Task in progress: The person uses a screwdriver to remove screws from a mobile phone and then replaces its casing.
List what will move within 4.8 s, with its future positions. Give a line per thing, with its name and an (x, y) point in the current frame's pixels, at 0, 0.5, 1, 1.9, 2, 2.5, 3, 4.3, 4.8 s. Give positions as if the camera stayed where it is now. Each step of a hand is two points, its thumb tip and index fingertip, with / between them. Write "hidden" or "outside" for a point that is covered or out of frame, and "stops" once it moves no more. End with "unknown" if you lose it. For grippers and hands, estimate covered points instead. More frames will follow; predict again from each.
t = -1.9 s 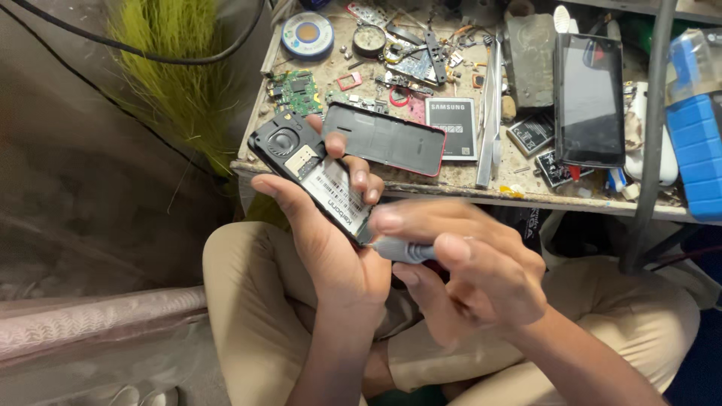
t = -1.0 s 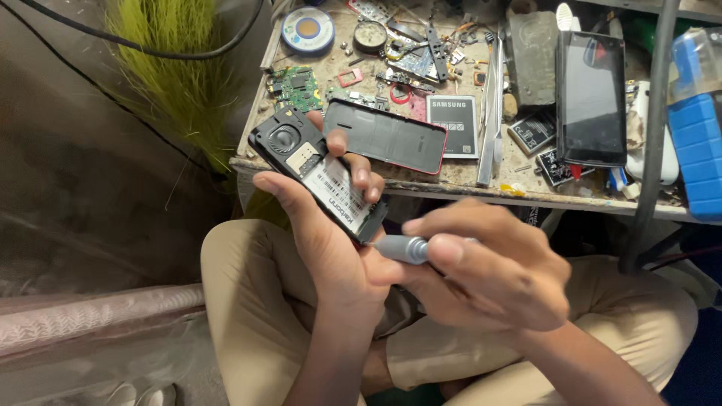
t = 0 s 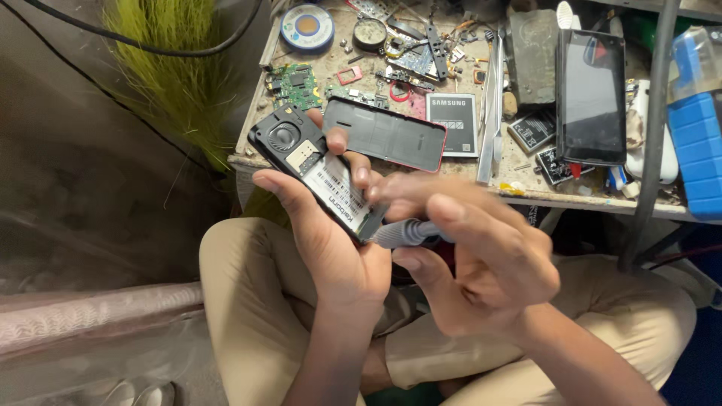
gray precision screwdriver: (417, 232) (404, 254) (422, 230) (401, 239) (400, 252) (415, 239) (418, 237) (427, 216) (422, 204)
right hand: (392, 266)/(442, 210) (384, 267)/(425, 238) (398, 243)/(465, 176) (395, 264)/(434, 219) (394, 261)/(424, 234) (381, 254)/(438, 206) (402, 251)/(446, 193) (413, 227)/(477, 146) (406, 239)/(458, 147)

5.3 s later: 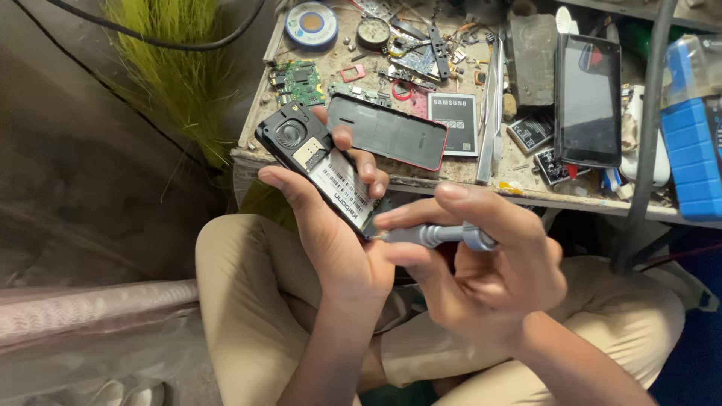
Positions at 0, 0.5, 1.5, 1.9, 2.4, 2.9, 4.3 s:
red and black keypad phone: (322, 170) (269, 178) (220, 197) (258, 169) (428, 94) (447, 93) (432, 81)
red and black phone back cover: (387, 132) (387, 132) (375, 131) (430, 45) (482, 94) (507, 89) (446, 102)
gray precision screwdriver: (432, 235) (526, 15) (475, 67) stops
left hand: (258, 171)/(320, 111) (195, 187)/(253, 117) (158, 217)/(188, 149) (208, 172)/(230, 118) (410, 73)/(416, 46) (429, 86)/(427, 55) (434, 87)/(417, 30)
right hand: (397, 243)/(460, 189) (491, 63)/(536, 21) (367, 164)/(371, 119) (462, 50)/(461, 46) (517, 119)/(502, 93) (551, 122)/(553, 81) (479, 109)/(489, 81)

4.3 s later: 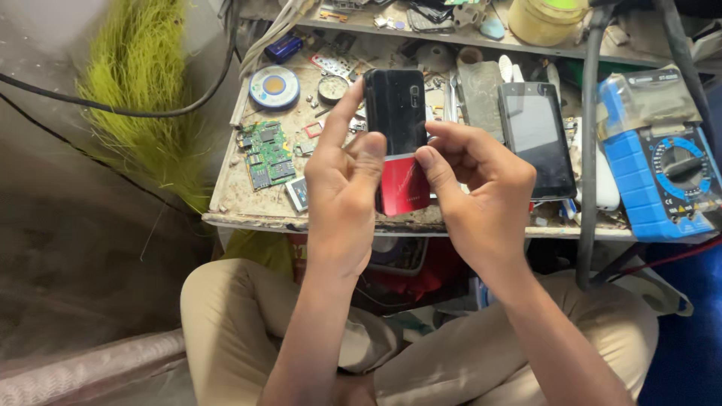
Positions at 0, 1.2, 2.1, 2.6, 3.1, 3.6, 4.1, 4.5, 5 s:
red and black keypad phone: (380, 130) (430, 144) (443, 152) (450, 143) (455, 145) (432, 145) (443, 149) (452, 151) (477, 168)
red and black phone back cover: (400, 141) (448, 145) (459, 156) (466, 147) (469, 150) (445, 158) (451, 162) (460, 158) (482, 173)
left hand: (380, 137)/(362, 84) (424, 182)/(423, 119) (439, 173)/(429, 141) (431, 170)/(423, 142) (425, 178)/(423, 138) (413, 172)/(341, 107) (382, 180)/(382, 125) (375, 181)/(408, 153) (435, 204)/(447, 184)
right hand: (425, 151)/(431, 126) (446, 135)/(467, 88) (467, 124)/(473, 92) (488, 121)/(488, 88) (531, 115)/(492, 106) (442, 161)/(469, 106) (477, 149)/(500, 109) (495, 148)/(495, 118) (478, 152)/(500, 118)

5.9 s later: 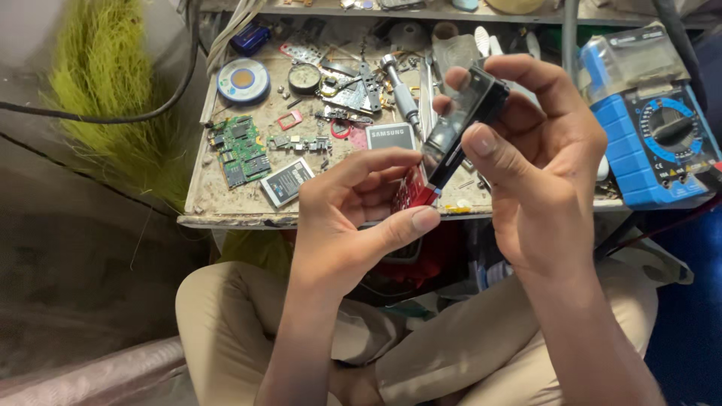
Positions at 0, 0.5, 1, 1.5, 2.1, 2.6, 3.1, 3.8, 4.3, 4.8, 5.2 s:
red and black keypad phone: (443, 149) (445, 157) (451, 160) (472, 141) (440, 155) (425, 178) (460, 170) (455, 168) (455, 163) (329, 137) (317, 133)
red and black phone back cover: (453, 155) (455, 161) (462, 163) (477, 146) (444, 162) (435, 193) (448, 185) (469, 171) (468, 167) (334, 141) (321, 137)
flat metal pry tool: (426, 96) (426, 96) (426, 96) (426, 96) (426, 96) (426, 96) (426, 96) (426, 96) (426, 96) (426, 96) (430, 110)
left hand: (431, 216)/(416, 158) (427, 221)/(418, 153) (435, 246)/(430, 147) (454, 204)/(435, 152) (431, 203)/(394, 169) (454, 226)/(409, 169) (479, 242)/(454, 200) (453, 237)/(431, 151) (435, 230)/(431, 158) (300, 174)/(339, 118) (293, 169)/(327, 113)
right hand: (470, 137)/(493, 66) (458, 158)/(505, 79) (447, 182)/(502, 89) (527, 94)/(517, 71) (479, 102)/(446, 84) (466, 106)/(431, 82) (471, 108)/(420, 81) (471, 155)/(503, 65) (474, 161)/(509, 88) (481, 123)/(489, 84) (432, 148)/(441, 113)

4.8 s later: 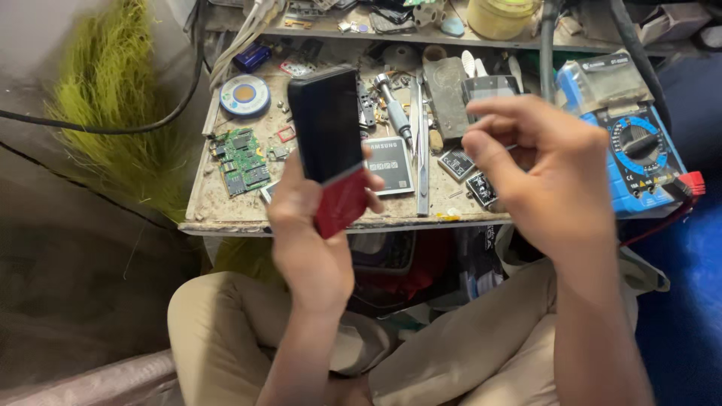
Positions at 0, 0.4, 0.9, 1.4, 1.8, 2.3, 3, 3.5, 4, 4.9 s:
red and black keypad phone: (328, 149) (317, 145) (303, 152) (342, 193) (389, 200) (398, 203) (405, 191) (378, 194) (396, 192) (363, 184)
red and black phone back cover: (333, 152) (321, 149) (305, 155) (344, 198) (389, 206) (398, 209) (403, 194) (374, 198) (393, 195) (377, 185)
flat metal pry tool: (417, 124) (419, 126) (447, 109) (563, 96) (635, 188) (627, 214) (616, 144) (547, 178) (576, 153) (570, 167)
left hand: (301, 183)/(336, 132) (295, 178)/(326, 128) (266, 177)/(310, 123) (283, 183)/(371, 169) (333, 180)/(417, 192) (338, 183)/(429, 182) (349, 167)/(431, 174) (327, 184)/(382, 170) (409, 204)/(350, 131) (410, 235)/(321, 132)
right hand: (465, 137)/(470, 103) (421, 160)/(428, 129) (469, 126)/(472, 86) (511, 147)/(503, 134) (542, 182)/(554, 173) (521, 185)/(545, 191) (481, 169)/(493, 167) (438, 185)/(447, 188) (460, 185)/(471, 176) (453, 179)/(477, 168)

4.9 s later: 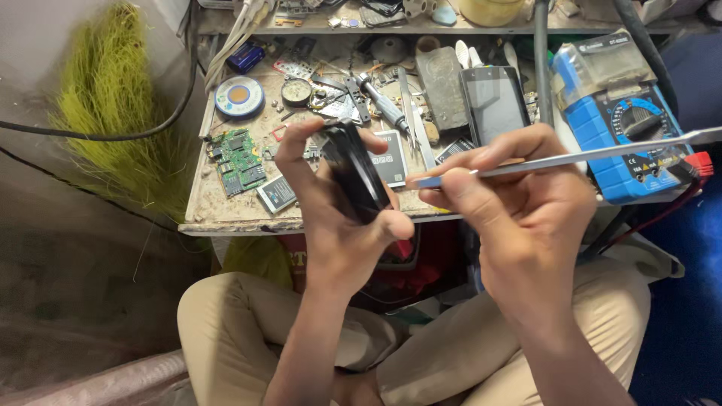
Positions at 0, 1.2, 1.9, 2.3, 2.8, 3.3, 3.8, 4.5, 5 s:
red and black keypad phone: (359, 183) (365, 190) (359, 197) (314, 200) (332, 205) (330, 203) (317, 193) (324, 204) (335, 202)
red and black phone back cover: (373, 183) (377, 188) (369, 193) (326, 197) (342, 201) (340, 199) (327, 187) (340, 197) (352, 194)
flat metal pry tool: (570, 158) (567, 171) (512, 152) (562, 125) (411, 133) (404, 138) stops
left hand: (405, 233)/(318, 131) (368, 192)/(316, 140) (366, 177)/(315, 131) (325, 178)/(258, 136) (332, 177)/(279, 136) (329, 182)/(277, 141) (340, 183)/(263, 148) (365, 220)/(265, 148) (363, 219)/(274, 135)
right hand: (450, 174)/(474, 163) (419, 198)/(437, 199) (449, 178)/(459, 171) (453, 159)/(444, 167) (431, 146)/(449, 150) (392, 205)/(395, 193) (381, 232)/(372, 206) (387, 238)/(364, 200) (392, 232)/(372, 197)

